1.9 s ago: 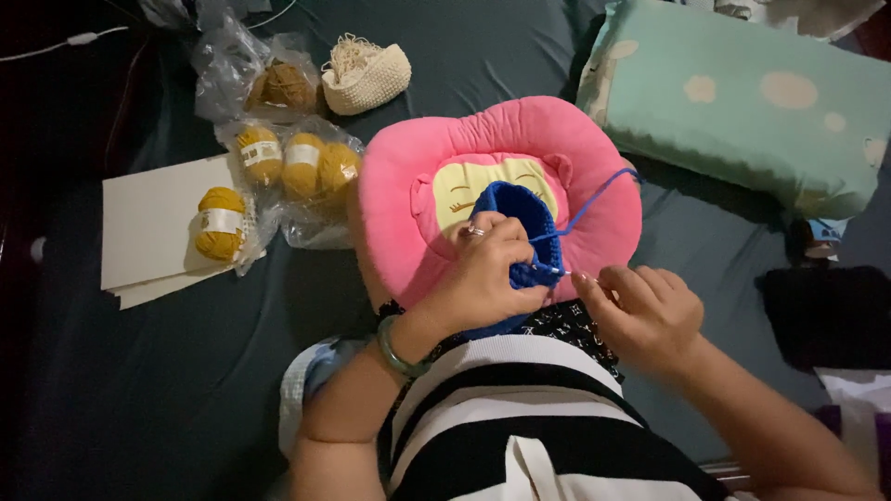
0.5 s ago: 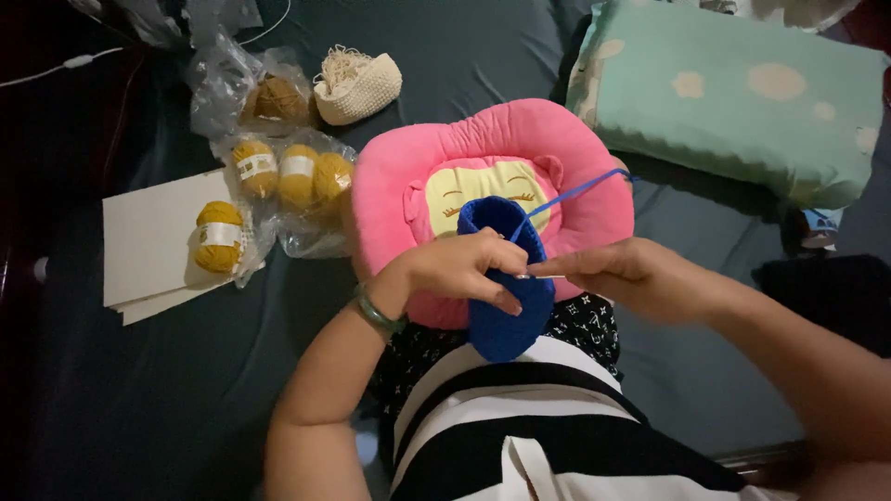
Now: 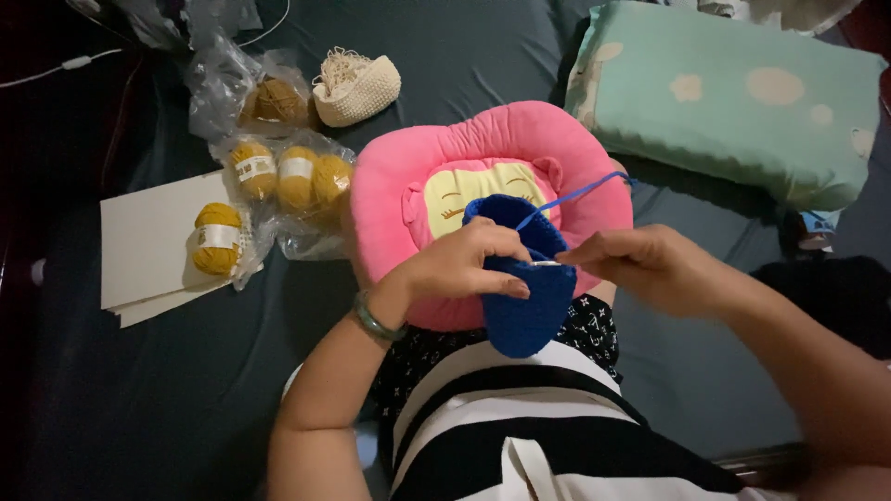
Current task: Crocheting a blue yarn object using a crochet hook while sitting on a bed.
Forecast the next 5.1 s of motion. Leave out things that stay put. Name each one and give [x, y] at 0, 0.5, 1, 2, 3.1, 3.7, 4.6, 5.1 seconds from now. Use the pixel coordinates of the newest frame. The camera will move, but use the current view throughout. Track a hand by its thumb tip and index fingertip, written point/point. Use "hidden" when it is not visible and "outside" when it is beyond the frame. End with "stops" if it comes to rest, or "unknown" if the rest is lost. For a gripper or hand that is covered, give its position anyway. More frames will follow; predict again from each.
blue crocheted basket: [522, 276] [501, 230] [488, 231] [511, 250] [517, 236] [518, 253] [520, 254] [513, 259]
metal crochet hook: [554, 263] [553, 250] [540, 229] [544, 267] [571, 280] [567, 301] [564, 297] [571, 318]
left hand: [529, 298]/[531, 277] [536, 265]/[523, 256] [540, 251]/[523, 233] [526, 284]/[531, 267] [534, 306]/[537, 284] [517, 327]/[524, 309] [521, 323]/[521, 299] [512, 340]/[522, 323]
right hand: [585, 264]/[562, 259] [620, 281]/[561, 254] [570, 244]/[543, 235] [580, 281]/[536, 256] [589, 285]/[582, 286] [596, 312]/[580, 299] [598, 301]/[590, 305] [613, 318]/[590, 311]

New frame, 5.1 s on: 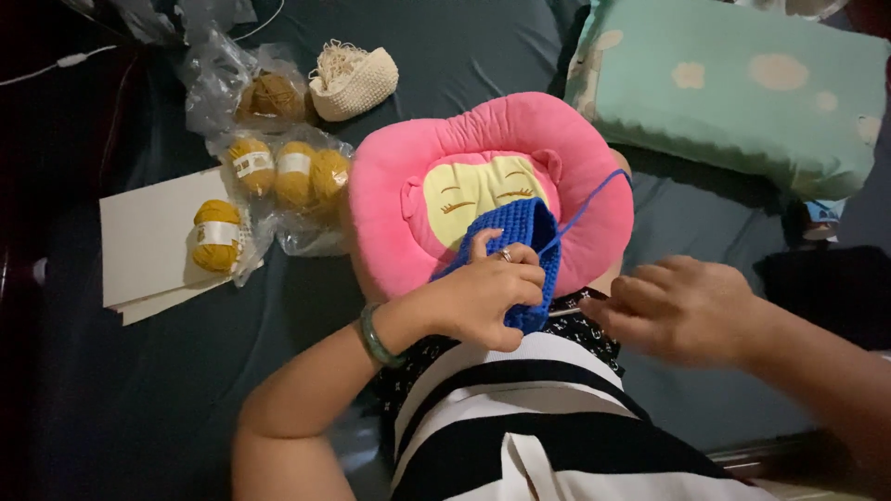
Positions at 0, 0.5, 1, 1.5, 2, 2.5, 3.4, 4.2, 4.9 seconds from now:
blue crocheted basket: [512, 253] [515, 265] [517, 262] [487, 229] [489, 233] [505, 255] [497, 248] [512, 279] [509, 277]
metal crochet hook: [571, 312] [554, 284] [560, 260] [550, 241] [544, 233] [554, 272] [542, 259] [571, 295] [565, 295]
left hand: [512, 335]/[521, 318] [559, 321]/[562, 296] [532, 282]/[525, 269] [529, 256]/[522, 241] [531, 249]/[518, 238] [527, 282]/[525, 277] [550, 286]/[520, 257] [567, 308]/[549, 291] [528, 326]/[527, 304]
right hand: [614, 312]/[590, 305] [588, 292]/[556, 276] [612, 264]/[574, 261] [607, 268]/[565, 247] [581, 242]/[548, 237] [588, 289]/[560, 274] [557, 273]/[546, 250] [588, 294]/[608, 308] [601, 301]/[560, 278]

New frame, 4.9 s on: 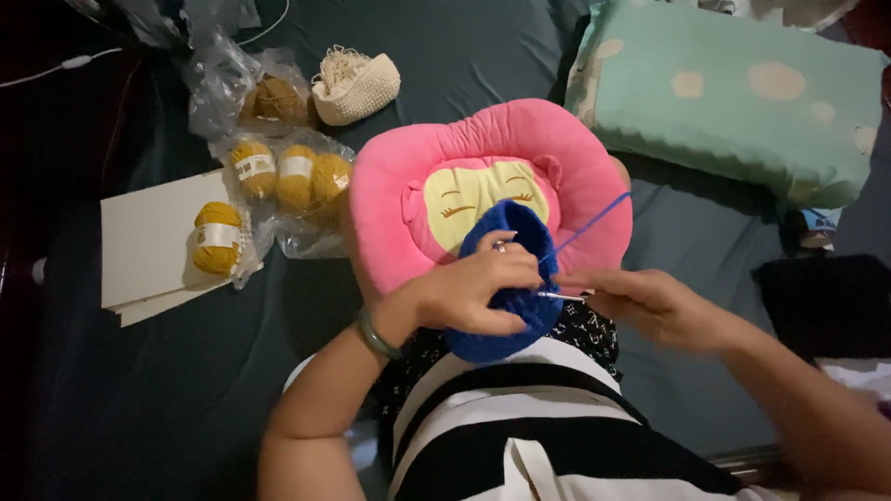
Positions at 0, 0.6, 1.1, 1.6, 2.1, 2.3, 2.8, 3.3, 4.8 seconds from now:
blue crocheted basket: [507, 278] [518, 271] [484, 231] [484, 218] [502, 247] [505, 250] [507, 245] [504, 269] [524, 280]
metal crochet hook: [562, 296] [549, 261] [543, 247] [536, 214] [575, 266] [553, 264] [546, 251] [546, 259] [550, 280]
left hand: [525, 327]/[525, 305] [525, 292]/[517, 272] [523, 261]/[516, 246] [536, 232]/[525, 222] [533, 274]/[534, 266] [529, 274]/[529, 265] [540, 270]/[535, 246] [546, 286]/[531, 245] [525, 304]/[531, 281]
right hand: [598, 302]/[558, 280] [573, 268]/[537, 250] [601, 261]/[551, 250] [552, 233]/[525, 217] [612, 285]/[557, 261] [578, 279]/[550, 263] [580, 276]/[554, 250] [577, 275]/[558, 263] [577, 289]/[563, 279]

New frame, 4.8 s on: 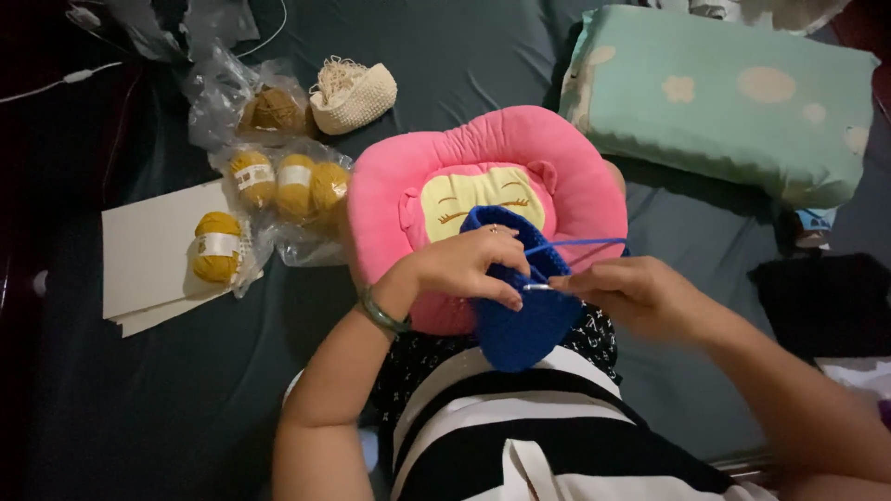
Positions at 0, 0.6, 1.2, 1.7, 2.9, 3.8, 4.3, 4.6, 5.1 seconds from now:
blue crocheted basket: [521, 287] [510, 247] [518, 260] [503, 233] [512, 262] [503, 257] [499, 258] [508, 280] [504, 268]
metal crochet hook: [546, 287] [561, 254] [557, 273] [552, 241] [551, 261] [539, 261] [541, 269] [554, 276] [566, 302]
left hand: [522, 311]/[528, 288] [540, 271]/[532, 259] [542, 283]/[537, 270] [543, 255]/[534, 247] [532, 276]/[524, 272] [520, 283]/[530, 245] [542, 284]/[533, 244] [550, 297]/[540, 268] [513, 317]/[523, 308]
right hand: [572, 295]/[559, 286] [608, 267]/[581, 257] [612, 277]/[562, 272] [581, 262]/[545, 239] [577, 278]/[554, 253] [569, 273]/[548, 254] [560, 280]/[552, 259] [586, 289]/[573, 284] [584, 310]/[603, 313]

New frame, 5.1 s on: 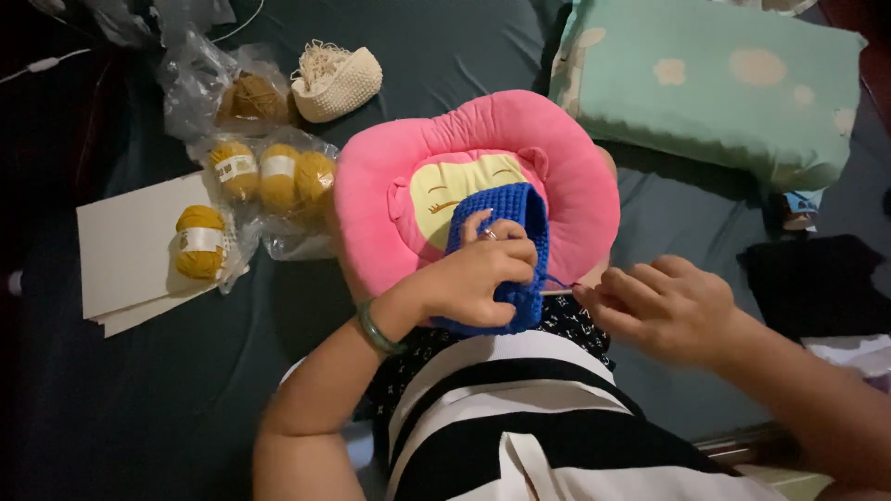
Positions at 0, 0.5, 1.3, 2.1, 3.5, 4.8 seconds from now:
blue crocheted basket: [498, 259] [514, 277] [523, 277] [476, 244] [496, 249] [501, 255]
metal crochet hook: [562, 292] [541, 289] [559, 286] [535, 228] [560, 243] [542, 256]
left hand: [509, 309]/[518, 299] [530, 331]/[519, 303] [518, 310]/[534, 286] [508, 263]/[512, 247] [522, 252]/[531, 232] [518, 262]/[527, 235]
right hand: [581, 300]/[601, 303] [567, 292]/[535, 280] [575, 324]/[572, 309] [550, 232]/[526, 213] [607, 247]/[557, 240] [590, 256]/[542, 252]

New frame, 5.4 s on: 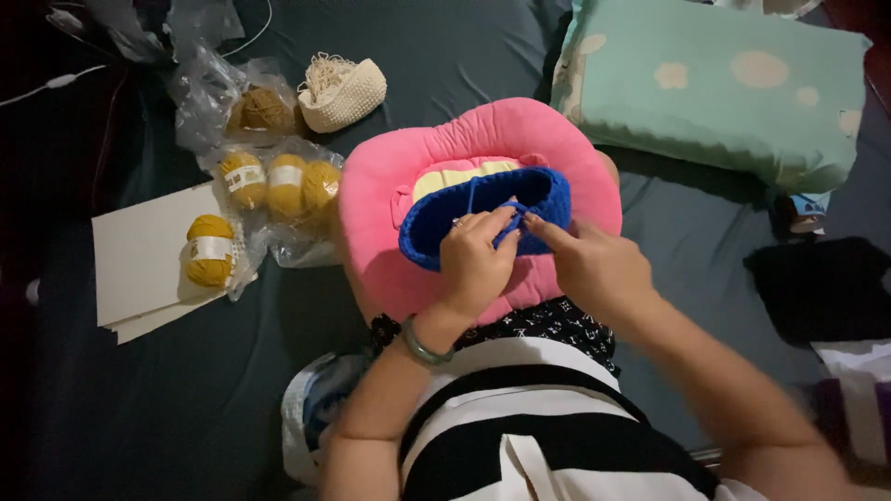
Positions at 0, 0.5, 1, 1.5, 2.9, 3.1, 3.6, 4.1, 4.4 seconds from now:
blue crocheted basket: [484, 218] [493, 221] [505, 242] [500, 271] [504, 248] [499, 249] [518, 277] [497, 282] [492, 292]
metal crochet hook: [532, 217] [531, 224] [539, 240] [524, 267] [545, 243] [540, 253] [553, 264] [567, 290] [568, 299]
left hand: [520, 234]/[519, 208] [514, 235]/[512, 209] [520, 252]/[526, 242] [507, 280]/[513, 277] [535, 258]/[527, 215] [537, 266]/[522, 206] [552, 290]/[549, 263] [535, 321]/[517, 295] [531, 333]/[510, 306]
right hand: [571, 247]/[527, 217] [578, 236]/[532, 225] [572, 256]/[544, 234] [570, 276]/[526, 256] [566, 265]/[551, 243] [553, 272]/[555, 250] [589, 281]/[566, 268] [603, 288]/[598, 304] [593, 292]/[589, 300]

